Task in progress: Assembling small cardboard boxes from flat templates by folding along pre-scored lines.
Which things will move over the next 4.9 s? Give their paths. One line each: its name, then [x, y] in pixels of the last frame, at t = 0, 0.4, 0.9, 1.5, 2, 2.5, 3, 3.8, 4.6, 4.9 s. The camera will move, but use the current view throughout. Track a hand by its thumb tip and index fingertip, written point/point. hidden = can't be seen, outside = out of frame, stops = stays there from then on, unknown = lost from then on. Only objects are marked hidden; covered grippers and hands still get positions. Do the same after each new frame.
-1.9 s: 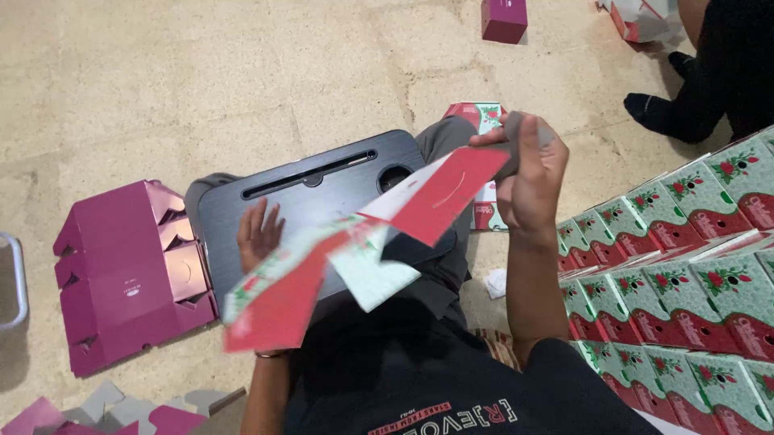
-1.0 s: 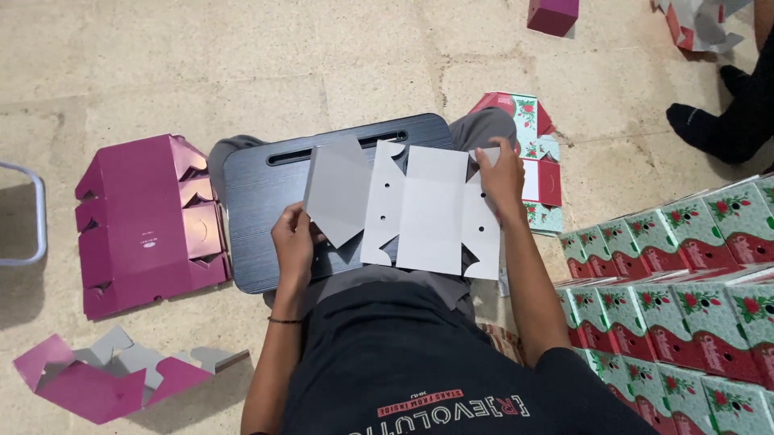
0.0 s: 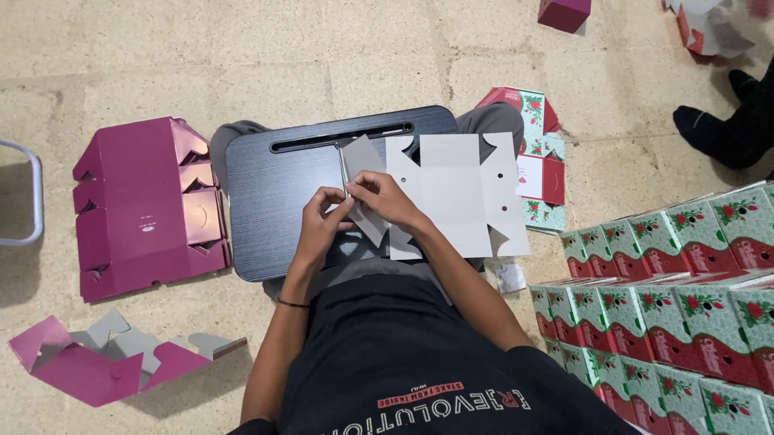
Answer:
red and green floral box template with grey back: [411, 199] [416, 195] [420, 185] [409, 181] [421, 169] [420, 168] [387, 164] [355, 160] [328, 153] [349, 141]
red and green floral box template with grey back: [433, 196] [441, 191] [458, 180] [486, 145] [651, 84] [568, 169] [560, 175] [559, 157] stops
left hand: [350, 197]/[344, 198] [342, 211]/[345, 203] [348, 214]/[350, 207] [325, 217]/[327, 211] [328, 213]/[327, 212] [327, 214]/[328, 210] [289, 211]/[288, 207] [281, 215]/[268, 213] [368, 221]/[383, 236] [400, 255]/[407, 251]
right hand: [345, 184]/[346, 194] [347, 192]/[350, 201] [364, 191]/[371, 192] [446, 188]/[443, 183] [637, 210]/[642, 188] [516, 209]/[514, 206] [509, 217]/[504, 203] [516, 165]/[516, 157] [368, 222]/[381, 231] [414, 186]/[429, 159]

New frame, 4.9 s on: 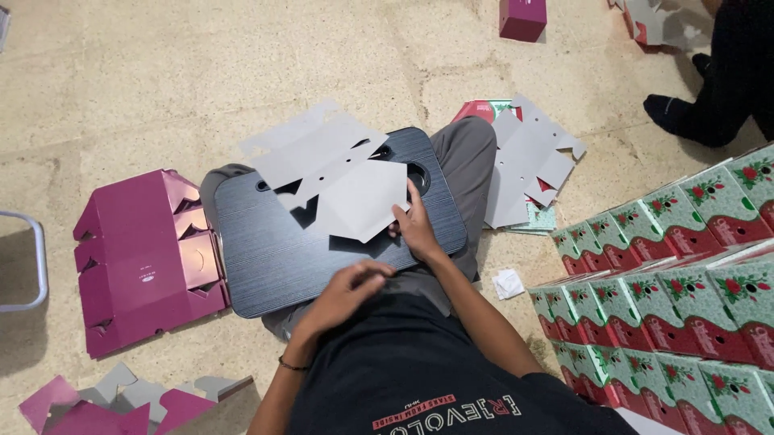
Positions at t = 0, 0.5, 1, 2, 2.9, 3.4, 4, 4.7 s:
red and green floral box template with grey back: [329, 172] [281, 229] [284, 209] [283, 207] [283, 207] [283, 208] [284, 207] [293, 222]
left hand: [385, 275]/[393, 270] [363, 239]/[356, 219] [361, 234]/[361, 213] [360, 234]/[358, 212] [360, 235]/[357, 212] [360, 234]/[357, 212] [359, 233]/[357, 215] [381, 243]/[375, 249]
right hand: [395, 206]/[407, 179] [383, 222]/[379, 212] [372, 240]/[375, 233] [364, 241]/[380, 195] [375, 219]/[392, 184] [381, 214]/[398, 180] [379, 218]/[389, 189] [384, 214]/[392, 233]

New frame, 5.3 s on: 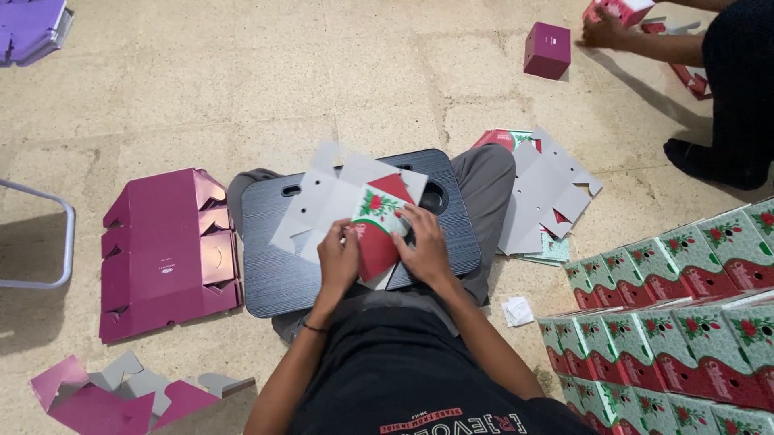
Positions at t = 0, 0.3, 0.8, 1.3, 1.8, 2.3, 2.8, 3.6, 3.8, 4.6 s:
red and green floral box template with grey back: [351, 215] [336, 218] [333, 217] [334, 217] [332, 217] [331, 217] [330, 219] [331, 220] [335, 220] [363, 219]
left hand: [350, 230]/[350, 220] [340, 231]/[343, 226] [360, 239]/[349, 217] [362, 241]/[350, 217] [362, 242]/[350, 217] [360, 241]/[350, 217] [360, 241]/[349, 218] [362, 233]/[345, 206] [401, 244]/[362, 209] [331, 242]/[343, 237]
right hand: [393, 235]/[397, 211] [380, 259]/[387, 226] [376, 249]/[388, 215] [366, 279]/[371, 248] [358, 294]/[370, 264] [367, 258]/[383, 229] [375, 240]/[389, 216] [399, 219]/[405, 203] [413, 213]/[413, 201] [422, 217]/[436, 203]

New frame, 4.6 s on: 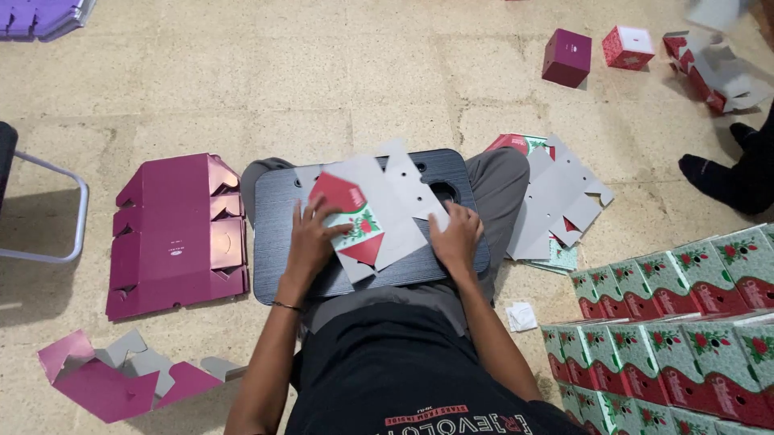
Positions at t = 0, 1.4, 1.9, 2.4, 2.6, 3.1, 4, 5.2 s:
red and green floral box template with grey back: [373, 214] [365, 226] [366, 226] [367, 225] [366, 225] [366, 226] [365, 226] [395, 208]
left hand: [340, 234]/[352, 230] [383, 239]/[373, 212] [384, 240]/[374, 212] [384, 240]/[374, 213] [383, 239]/[373, 212] [382, 240]/[373, 213] [381, 239]/[373, 212] [305, 230]/[297, 208]
right hand: [431, 215]/[446, 203] [386, 243]/[394, 215] [390, 212]/[404, 188] [384, 246]/[397, 218] [385, 217]/[401, 192] [378, 262]/[391, 228] [383, 244]/[396, 215] [479, 213]/[472, 192]

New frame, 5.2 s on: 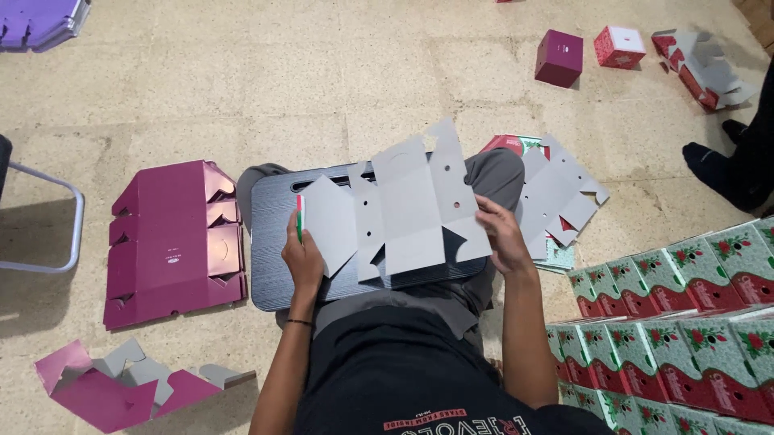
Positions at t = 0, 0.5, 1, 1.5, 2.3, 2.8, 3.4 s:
red and green floral box template with grey back: [393, 211] [352, 228] [355, 229] [362, 232] stops
left hand: [304, 235]/[296, 213] [306, 224]/[309, 210] [313, 237]/[311, 220] [321, 228]/[317, 227] [322, 233]/[320, 217] stops
right hand: [476, 215]/[470, 194] [366, 269]/[359, 239] [375, 259]/[377, 228] [375, 226]/[394, 198] [376, 256]/[400, 224] [377, 234]/[399, 207] [383, 234]/[401, 208]

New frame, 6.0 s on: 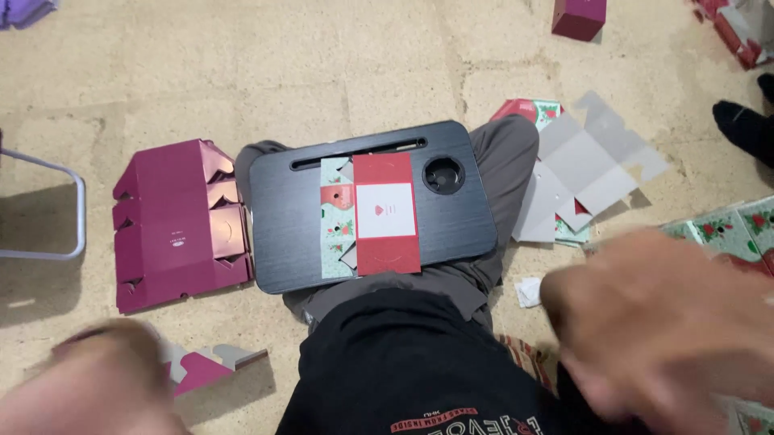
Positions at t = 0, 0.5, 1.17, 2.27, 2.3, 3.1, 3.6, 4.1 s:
red and green floral box template with grey back: [369, 215] [371, 217] [329, 199] [360, 185] [360, 185] [365, 185] [382, 178] [397, 178]
left hand: [219, 308]/[221, 314] [335, 232]/[322, 216] [347, 221]/[341, 221] [333, 227]/[312, 219] [334, 228]/[318, 220] [304, 232]/[294, 225] [331, 230]/[319, 215] [336, 229]/[328, 203]
right hand: outside/[757, 170] [411, 227]/[421, 220] [406, 213]/[420, 186] [441, 142]/[432, 143] [444, 134]/[434, 135] [422, 174]/[426, 172] [392, 241]/[400, 216] [374, 261]/[374, 226]

